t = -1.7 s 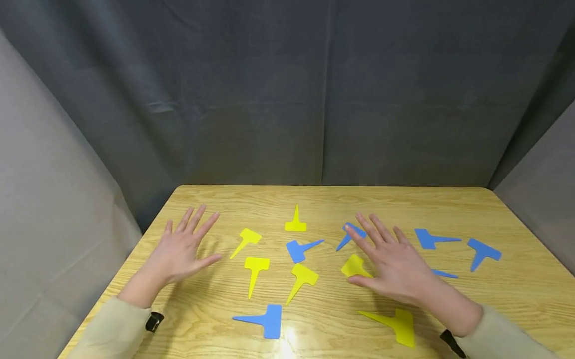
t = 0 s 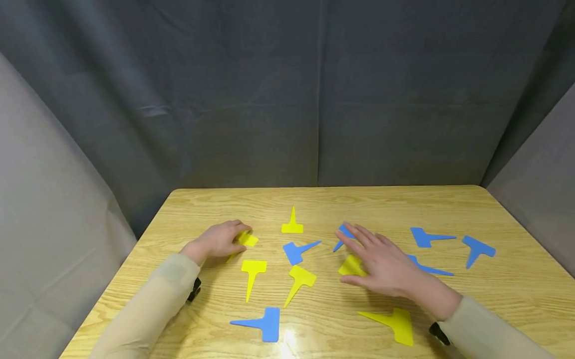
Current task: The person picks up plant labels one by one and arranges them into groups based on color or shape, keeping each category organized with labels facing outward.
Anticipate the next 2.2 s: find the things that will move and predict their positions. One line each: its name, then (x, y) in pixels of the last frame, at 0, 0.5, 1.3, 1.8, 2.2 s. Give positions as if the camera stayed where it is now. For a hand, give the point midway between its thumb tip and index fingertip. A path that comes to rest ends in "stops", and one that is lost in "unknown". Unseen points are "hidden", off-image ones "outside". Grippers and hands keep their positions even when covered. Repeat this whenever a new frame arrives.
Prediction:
yellow T-shaped plant label: (246, 241) (244, 243) (239, 246) stops
left hand: (259, 237) (257, 239) (253, 240) (247, 239) (246, 235)
right hand: (346, 252) (338, 247) (334, 245) stops

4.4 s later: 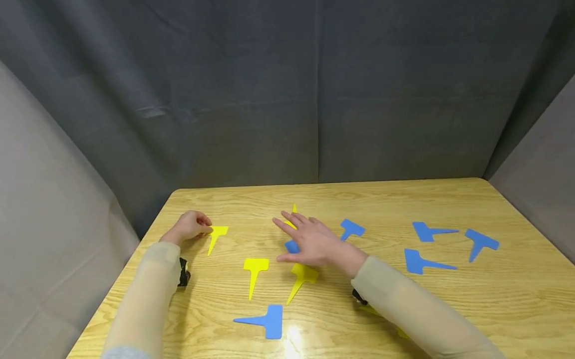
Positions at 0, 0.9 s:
right hand: (284, 237) (302, 223)

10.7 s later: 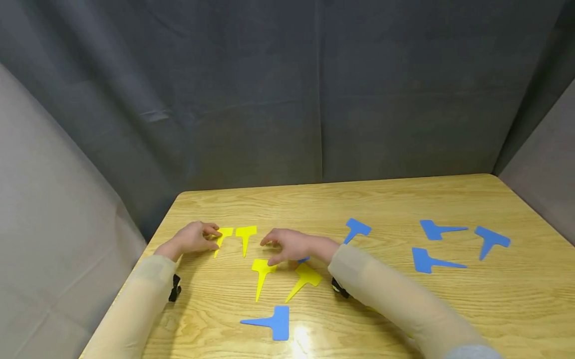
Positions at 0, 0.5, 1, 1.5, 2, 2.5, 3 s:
yellow T-shaped plant label: (263, 272) (263, 271) (268, 267) (269, 268) (270, 269) (265, 258) (270, 252)
right hand: (273, 252) (275, 262) (279, 258) (285, 259) (284, 259) (286, 254) (290, 245)

